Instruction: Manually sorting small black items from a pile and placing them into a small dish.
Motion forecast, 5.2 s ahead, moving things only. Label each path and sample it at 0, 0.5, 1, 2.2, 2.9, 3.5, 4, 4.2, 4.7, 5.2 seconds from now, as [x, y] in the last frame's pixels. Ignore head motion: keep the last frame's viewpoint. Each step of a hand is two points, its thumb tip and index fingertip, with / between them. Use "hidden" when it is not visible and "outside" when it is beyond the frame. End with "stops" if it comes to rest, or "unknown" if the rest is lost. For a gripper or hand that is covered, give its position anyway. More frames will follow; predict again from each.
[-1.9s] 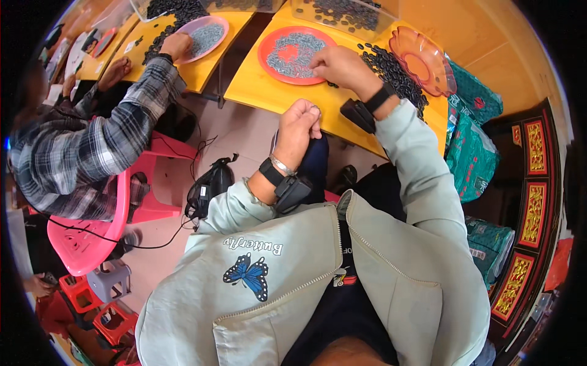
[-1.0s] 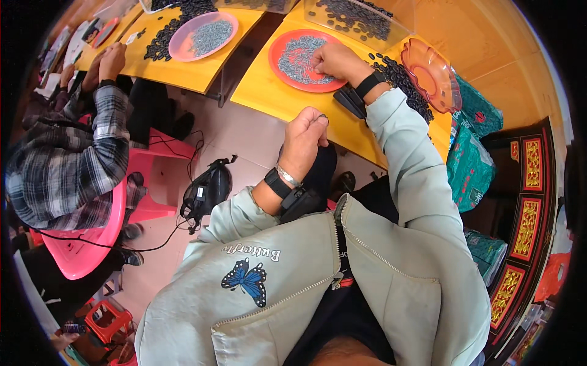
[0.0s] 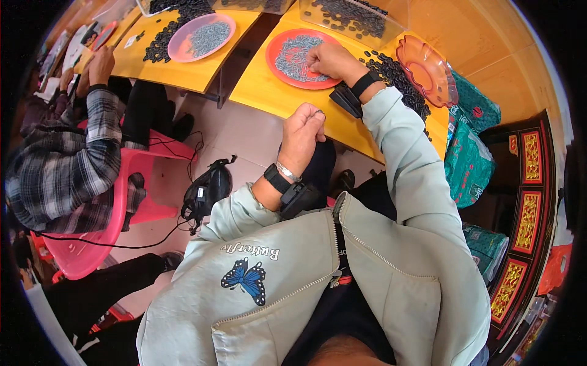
small black plastic insert: [319, 112] [318, 112] [316, 114] [313, 123] [314, 113] [326, 122] [329, 128] [331, 131] stops
tiny metal spring: hidden hidden hidden hidden hidden [330, 122] [346, 129] [343, 132] [341, 136] [339, 136]
left hand: [320, 115]/[321, 122] [319, 116]/[321, 122] [319, 116]/[321, 123] [315, 125]/[316, 133] [315, 115]/[318, 121] [324, 124]/[328, 130] [329, 132]/[326, 138] [330, 135]/[327, 140] stops
right hand: [313, 69]/[313, 65] [312, 63]/[314, 61] [315, 59]/[312, 57] [312, 60]/[313, 59] [320, 46]/[316, 44] [338, 121]/[331, 117] [352, 132]/[350, 130] [352, 136]/[350, 134] stops

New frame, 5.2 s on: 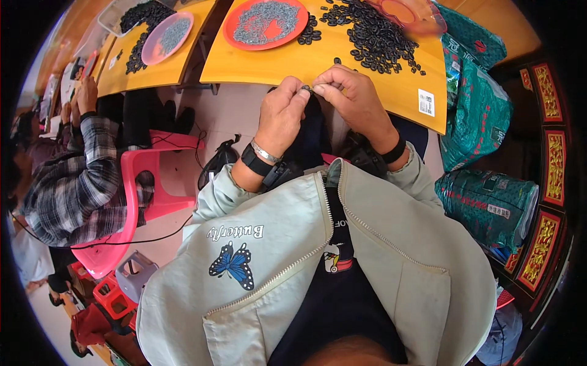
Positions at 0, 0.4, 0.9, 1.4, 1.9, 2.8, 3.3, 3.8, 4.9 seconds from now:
small black plastic insert: [305, 88] [307, 88] [306, 88] [308, 90] [297, 84] [284, 83] [286, 87] [282, 90] [285, 81]
black oval plastic shell: hidden hidden hidden hidden hidden [330, 62] [315, 81] [298, 89] [306, 80]
left hand: [305, 93]/[302, 99] [306, 94]/[303, 98] [305, 93]/[304, 98] [308, 96]/[305, 104] [296, 85]/[298, 92] [284, 84]/[288, 90] [282, 88]/[288, 92] [278, 92]/[285, 95] [282, 82]/[287, 87]
right hand: [321, 88]/[321, 86] [320, 90]/[321, 88] [320, 90]/[320, 88] [319, 93]/[320, 91] [343, 72]/[339, 65] [334, 62]/[326, 54] [322, 84]/[308, 73] [305, 91]/[293, 80] [312, 82]/[303, 73]

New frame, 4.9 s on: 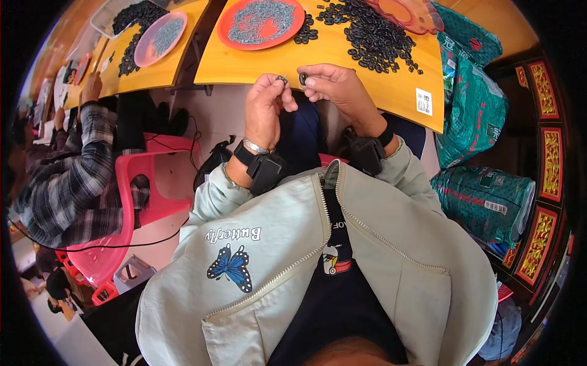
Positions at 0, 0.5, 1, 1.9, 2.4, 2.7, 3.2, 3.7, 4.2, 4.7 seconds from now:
small black plastic insert: [282, 80] [292, 85] [294, 87] [295, 94] stops
left hand: [279, 80]/[284, 85] [290, 85]/[291, 92] [294, 90]/[293, 97] stops
right hand: [309, 81]/[300, 72] [314, 81]/[306, 74] [315, 84]/[305, 76] [303, 97]/[296, 85] [304, 97]/[301, 82] [308, 94]/[301, 82] stops

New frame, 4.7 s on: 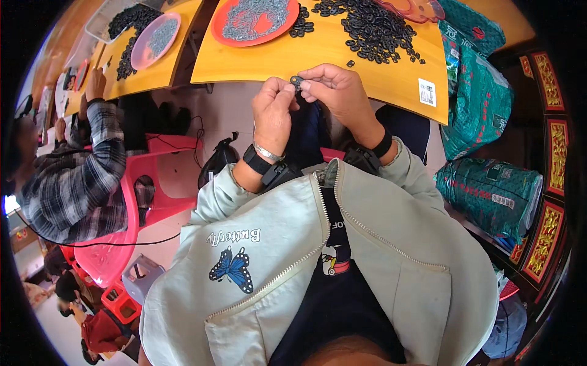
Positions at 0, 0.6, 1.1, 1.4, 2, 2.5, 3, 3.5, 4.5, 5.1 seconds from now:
black oval plastic shell: [296, 81] [297, 82] [304, 80] [304, 84] [306, 92] [309, 82] [307, 86] [300, 86] hidden hidden
left hand: [290, 86]/[293, 95] [289, 85]/[295, 92] [295, 85]/[297, 92] [299, 88]/[297, 80] [305, 97]/[300, 90] [308, 93]/[302, 79] [310, 95]/[302, 81] [302, 93]/[294, 86] [301, 83]/[296, 80] [306, 82]/[301, 81]
right hand: [305, 85]/[300, 77] [299, 92]/[299, 81] [308, 93]/[305, 77] [313, 96]/[307, 79] [316, 98]/[309, 86] [319, 83]/[310, 75] [317, 86]/[308, 79] [311, 94]/[299, 80] outside [340, 3]/outside

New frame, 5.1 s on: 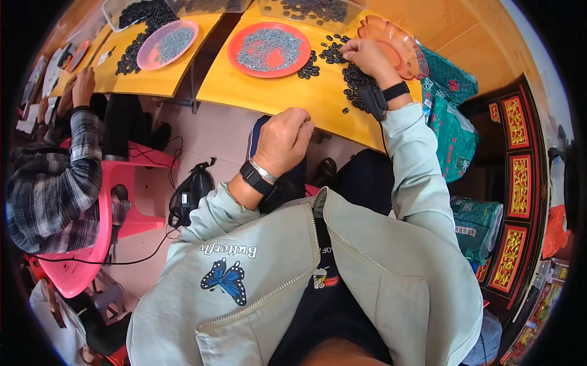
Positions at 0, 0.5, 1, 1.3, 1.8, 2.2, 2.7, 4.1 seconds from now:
left hand: [310, 124]/[306, 122] [311, 125]/[307, 123] [316, 131]/[313, 128] [316, 134]/[312, 132] [317, 136]/[314, 133] [317, 130]/[314, 126] [315, 126]/[312, 124] [315, 132]/[316, 138]
right hand: [342, 53]/[342, 49] [341, 59]/[342, 57] [330, 53]/[331, 52] [279, 65]/[280, 61] [278, 61]/[283, 59] [271, 62]/[273, 58] [280, 46]/[284, 49] [325, 135]/[323, 131]

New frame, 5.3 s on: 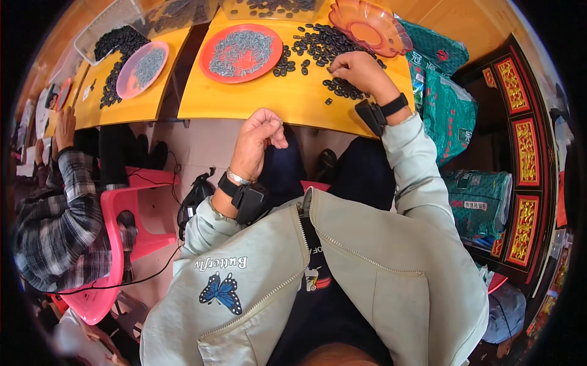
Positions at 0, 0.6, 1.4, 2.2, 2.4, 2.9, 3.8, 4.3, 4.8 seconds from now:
tiny metal spring: hidden hidden hidden [277, 122] [276, 125] [284, 129] [357, 80] [348, 83] [344, 85]
left hand: [275, 120]/[278, 124] [271, 121]/[273, 126] [269, 119]/[271, 125] [270, 120]/[273, 125] [272, 121]/[275, 129] [280, 127]/[284, 136] [305, 89]/[304, 80] [298, 118]/[300, 108] [295, 122]/[300, 109]
right hand: [337, 72]/[336, 69] [340, 65]/[339, 61] [332, 68]/[334, 67] [284, 125]/[279, 120] [284, 128]/[281, 122] [293, 132]/[291, 127] [361, 83]/[364, 84] [356, 84]/[358, 85] [349, 86]/[351, 88]

